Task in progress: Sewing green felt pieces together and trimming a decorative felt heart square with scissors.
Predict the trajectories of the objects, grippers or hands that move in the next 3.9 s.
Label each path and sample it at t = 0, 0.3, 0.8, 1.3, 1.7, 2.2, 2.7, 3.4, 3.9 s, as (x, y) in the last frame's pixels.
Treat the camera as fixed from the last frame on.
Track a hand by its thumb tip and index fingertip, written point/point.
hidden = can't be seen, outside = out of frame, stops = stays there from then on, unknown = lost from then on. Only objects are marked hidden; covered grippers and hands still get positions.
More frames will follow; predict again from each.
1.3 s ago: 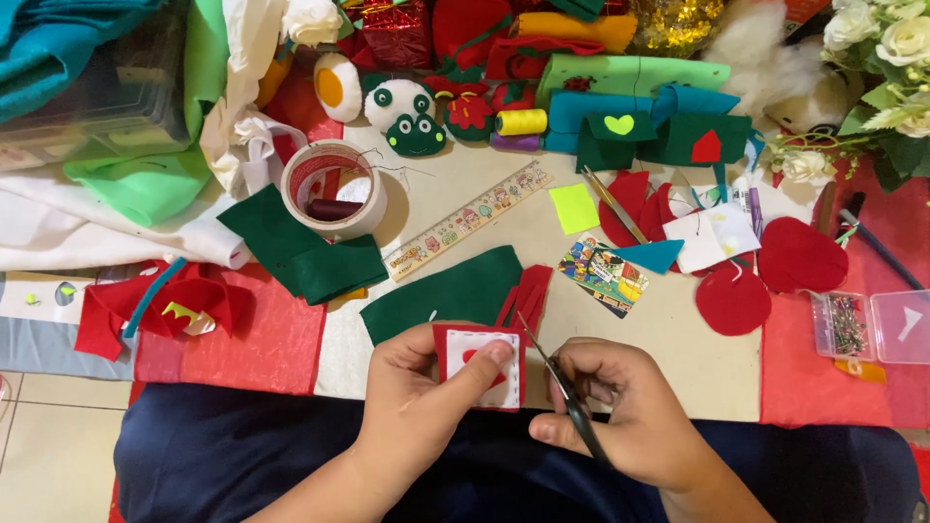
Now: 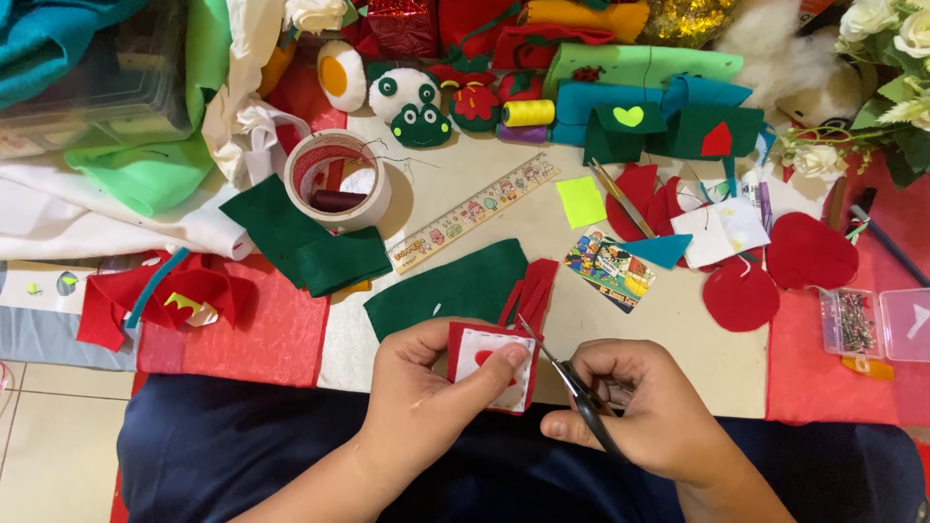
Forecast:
red and white felt heart square: (491, 368) (492, 369) (493, 369) (496, 356) (511, 351) (547, 359) (544, 317) (470, 323) (475, 325)
black-handled scissors: (568, 379) (570, 380) (574, 379) (624, 353) (606, 369) (666, 345) (649, 363) (536, 399) (537, 398)
left hand: (520, 351)/(515, 348) (521, 351)/(514, 349) (521, 350)/(518, 349) (519, 344)/(485, 279) (530, 367)/(488, 291) (539, 375)/(516, 310) (541, 398)/(541, 340) (499, 356)/(485, 297) (503, 357)/(489, 301)
right hand: (539, 424)/(592, 413) (541, 424)/(599, 414) (547, 425)/(607, 418) (552, 412)/(591, 338) (530, 395)/(583, 351) (574, 354)/(631, 324) (562, 364)/(616, 341) (492, 451)/(515, 430) (491, 446)/(527, 441)

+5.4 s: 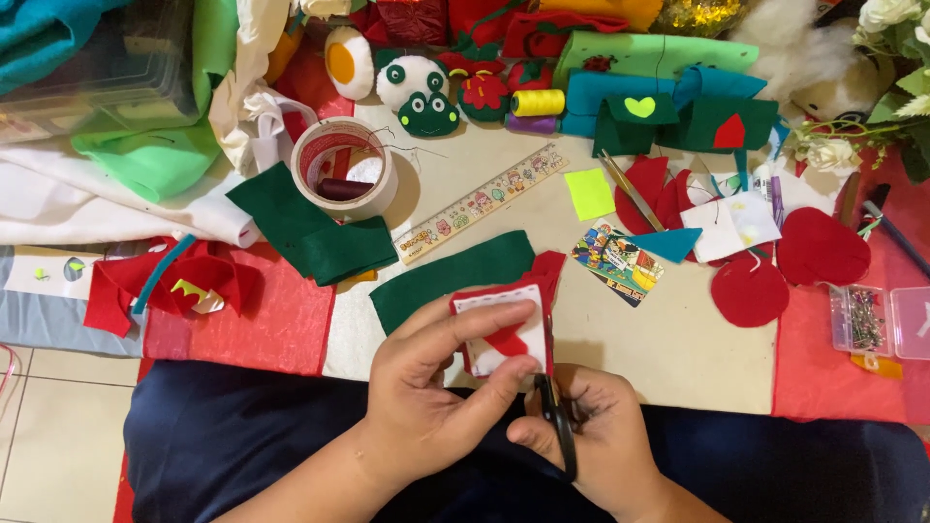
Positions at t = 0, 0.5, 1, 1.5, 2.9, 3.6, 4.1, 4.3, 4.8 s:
red and white felt heart square: (501, 330) (505, 332) (512, 337) (518, 340) (547, 325) (517, 354) (485, 353) stops
black-handled scissors: (551, 389) (554, 390) (561, 391) (566, 392) (672, 331) (636, 339) (564, 377) stops
left hand: (529, 361)/(522, 309) (534, 363)/(527, 312) (539, 369)/(534, 318) (543, 371)/(541, 321) (520, 328)/(500, 272) (525, 338)/(502, 290) (513, 337)/(459, 302) stops
right hand: (512, 426)/(535, 421) (516, 422)/(531, 411) (520, 418)/(530, 404) (524, 416)/(525, 397) (597, 344)/(631, 305) (565, 375)/(605, 317) (522, 415)/(561, 404) (519, 423)/(565, 417) (520, 421)/(567, 420)

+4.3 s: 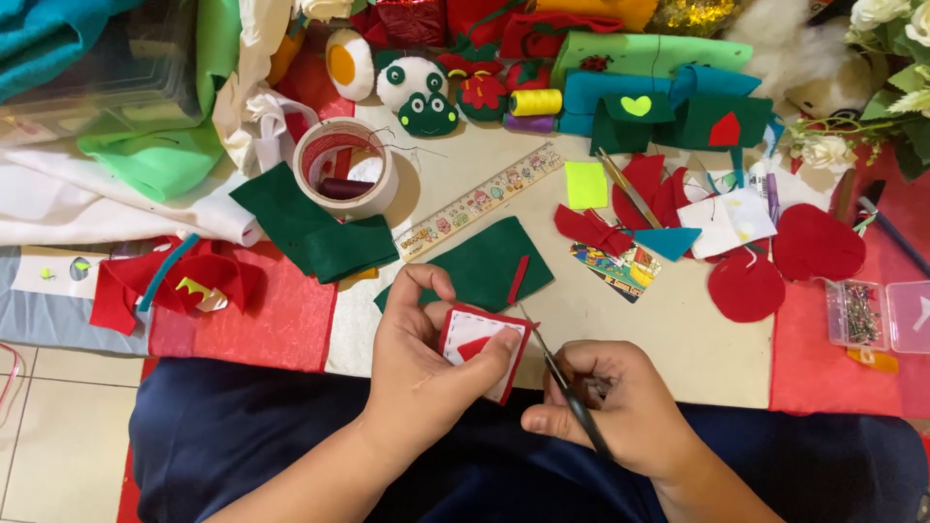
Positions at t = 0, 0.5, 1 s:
right hand: (519, 419)/(564, 413) (520, 417)/(566, 416) (529, 398)/(589, 403)

